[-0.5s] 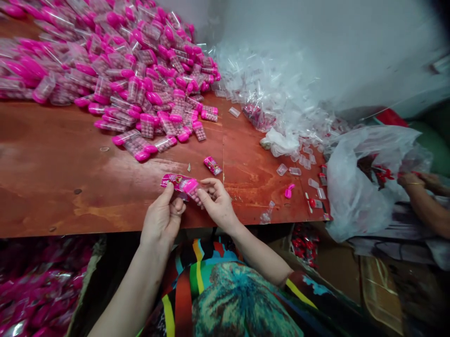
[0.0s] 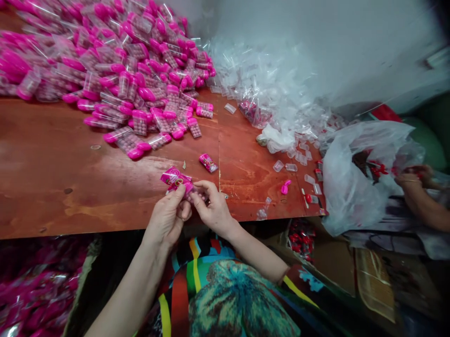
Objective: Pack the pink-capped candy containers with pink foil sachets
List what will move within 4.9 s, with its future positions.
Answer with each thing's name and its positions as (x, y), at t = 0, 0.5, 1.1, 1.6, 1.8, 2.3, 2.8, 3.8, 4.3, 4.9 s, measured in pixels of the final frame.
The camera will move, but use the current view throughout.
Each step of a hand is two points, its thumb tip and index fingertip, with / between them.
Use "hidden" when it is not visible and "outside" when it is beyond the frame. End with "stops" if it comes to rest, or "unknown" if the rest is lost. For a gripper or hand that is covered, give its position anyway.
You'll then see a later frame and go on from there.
pink-capped candy container: (192, 192) (192, 194) (194, 189) (204, 171) stops
pink foil sachet sleeve: (175, 178) (180, 179) (193, 188) (204, 171) stops
pink-capped candy container: (159, 141) (159, 141) (159, 141) (159, 141) (159, 141) (159, 141) (159, 141) (169, 137) (180, 175) (199, 174)
pink foil sachet sleeve: hidden hidden hidden (180, 183) (178, 183) (174, 185) (167, 180) (144, 170) (160, 186) (169, 188)
left hand: (188, 185)/(191, 195) (195, 188)/(193, 202) (210, 199)/(209, 212) (176, 190)/(170, 184) (178, 192)/(168, 183) (184, 199)/(179, 188) (177, 187)/(173, 194) (154, 173)/(146, 184) (169, 187)/(169, 201) (175, 187)/(170, 199)
right hand: (191, 197)/(193, 186) (195, 201)/(197, 187) (206, 194)/(202, 188) (179, 191)/(181, 177) (180, 191)/(178, 183) (178, 188)/(174, 182) (178, 183)/(171, 173) (170, 143)/(168, 133) (168, 184)/(172, 168) (198, 176)/(200, 169)

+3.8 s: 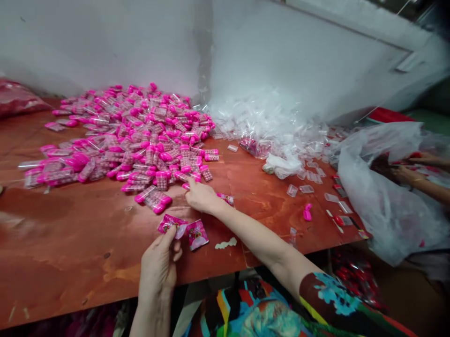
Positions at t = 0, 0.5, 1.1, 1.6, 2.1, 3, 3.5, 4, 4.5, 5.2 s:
pink-capped candy container: (188, 186) (202, 223) (219, 218) (216, 235) (216, 237) (220, 233) (217, 239) (218, 241) (210, 234) (245, 203)
pink foil sachet sleeve: (172, 226) (188, 235) (194, 235) (195, 230) (194, 231) (197, 231) (196, 229) (198, 228) (206, 231) (245, 203)
left hand: (181, 227)/(174, 238) (196, 239)/(196, 252) (201, 239)/(197, 250) (196, 234)/(197, 237) (195, 234)/(196, 237) (198, 231)/(197, 237) (202, 232)/(205, 243) (214, 238)/(214, 248) (222, 241)/(223, 258) (204, 242)/(204, 233)
right hand: (190, 192)/(187, 183) (193, 236)/(194, 218) (218, 222)/(218, 213) (215, 240)/(212, 227) (216, 245)/(210, 228) (215, 245)/(220, 224) (211, 258)/(216, 231) (216, 257)/(217, 231) (222, 246)/(217, 229) (239, 213)/(240, 197)

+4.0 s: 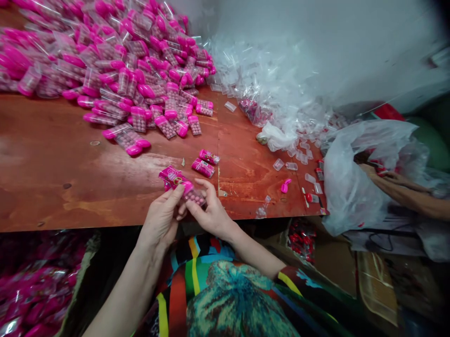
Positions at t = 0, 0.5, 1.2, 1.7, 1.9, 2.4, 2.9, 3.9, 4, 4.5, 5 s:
pink-capped candy container: (193, 194) (187, 186) (230, 165) stops
pink foil sachet sleeve: (174, 178) (183, 183) (230, 165) stops
pink-capped candy container: (179, 126) (179, 126) (179, 126) (180, 126) (174, 137) (159, 170) (182, 160) (199, 183) (200, 183) (205, 183) (208, 184)
pink foil sachet sleeve: hidden hidden (170, 184) (170, 184) (170, 184) (170, 184) (170, 184) (176, 188) (174, 188) (178, 191) (183, 195)
pink-capped candy container: (166, 127) (166, 127) (166, 127) (166, 127) (166, 127) (155, 149) stops
left hand: (188, 186)/(187, 197) (197, 191)/(195, 207) (178, 191)/(180, 183) (176, 197)/(176, 184) (175, 197)/(176, 186) (170, 200)/(174, 189) (172, 202)/(175, 189) (179, 199)/(170, 185) (181, 196)/(168, 183) (189, 200)/(180, 205) (196, 198)/(185, 207)
right hand: (187, 204)/(193, 183) (195, 196)/(194, 182) (221, 170)/(225, 157) (179, 129)/(179, 125) (173, 138)/(177, 135) (163, 167)/(151, 160) (173, 167)/(178, 160) (184, 190)/(189, 181) (185, 190)/(189, 181) (189, 191)/(189, 182) (192, 190)/(195, 181)

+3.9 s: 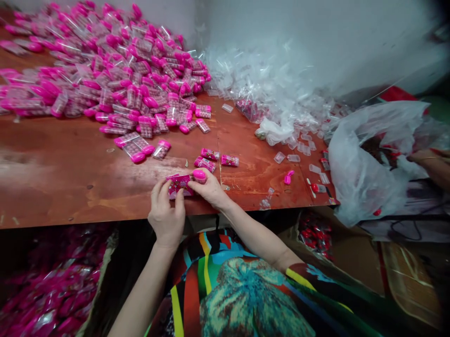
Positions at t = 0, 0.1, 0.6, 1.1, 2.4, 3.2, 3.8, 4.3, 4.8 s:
pink-capped candy container: (200, 176) (200, 176) (204, 174) (207, 176) (210, 181) (209, 194) (211, 193) (214, 203) (209, 211)
pink foil sachet sleeve: (180, 183) (178, 183) (181, 184) (186, 188) (190, 188) (189, 188) (191, 192) (196, 193) (198, 192)
left hand: (182, 191)/(174, 179) (183, 188)/(172, 179) (189, 189)/(183, 196) (196, 187)/(187, 198) (195, 189)/(190, 195) (190, 185)/(187, 197) (193, 189)/(187, 202) (196, 191)/(195, 198) (200, 193)/(200, 200)
right hand: (186, 183)/(191, 175) (187, 183)/(191, 176) (190, 182)/(190, 176) (193, 182)/(195, 174) (196, 187)/(199, 177) (202, 192)/(201, 185) (209, 189)/(205, 183) (208, 211)/(207, 195) (205, 219)/(200, 203)

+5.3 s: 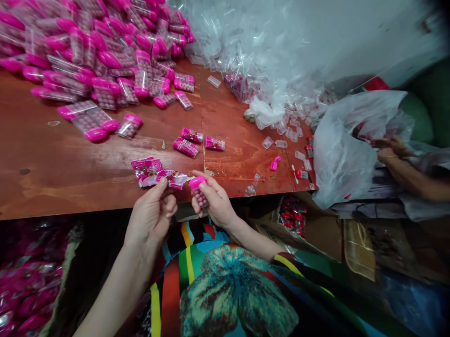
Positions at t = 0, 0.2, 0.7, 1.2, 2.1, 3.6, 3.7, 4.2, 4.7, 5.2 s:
pink-capped candy container: (199, 190) (196, 188) (197, 189) (191, 193) (192, 197) (191, 195) (195, 193) (203, 188) (200, 190) (201, 192)
pink foil sachet sleeve: (173, 179) (176, 180) (177, 179) (178, 179) (178, 184) (181, 183) (182, 183) (180, 183) (181, 183) (179, 187)
left hand: (172, 179)/(166, 190) (176, 178)/(173, 189) (178, 179)/(171, 191) (184, 181)/(181, 194) (180, 180)/(176, 194) (184, 184)/(186, 199) (186, 185)/(189, 198) (180, 181)/(182, 189) (181, 181)/(184, 192) (176, 180)/(177, 193)
right hand: (199, 183)/(191, 173) (195, 183)/(191, 172) (197, 184)/(196, 174) (190, 190)/(189, 178) (191, 208)/(188, 190) (190, 202)/(185, 187) (192, 197)/(190, 182) (203, 186)/(200, 174) stops

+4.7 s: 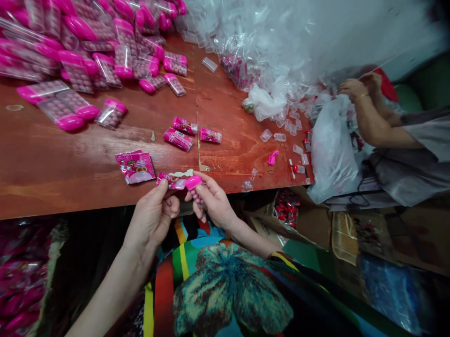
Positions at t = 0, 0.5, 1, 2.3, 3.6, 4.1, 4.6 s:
pink-capped candy container: (195, 188) (195, 190) (196, 192) (199, 178) (198, 194) (194, 195) (191, 193)
left hand: (173, 178)/(177, 190) (168, 177)/(168, 191) (166, 180)/(170, 195) (184, 188)/(183, 195) (174, 185)/(176, 191) (175, 184)/(174, 194) (191, 188)/(185, 204)
right hand: (196, 186)/(192, 173) (196, 187)/(193, 173) (197, 186)/(191, 175) (187, 187)/(197, 166) (198, 190)/(193, 176) (193, 195)/(194, 177) (186, 198)/(186, 177)

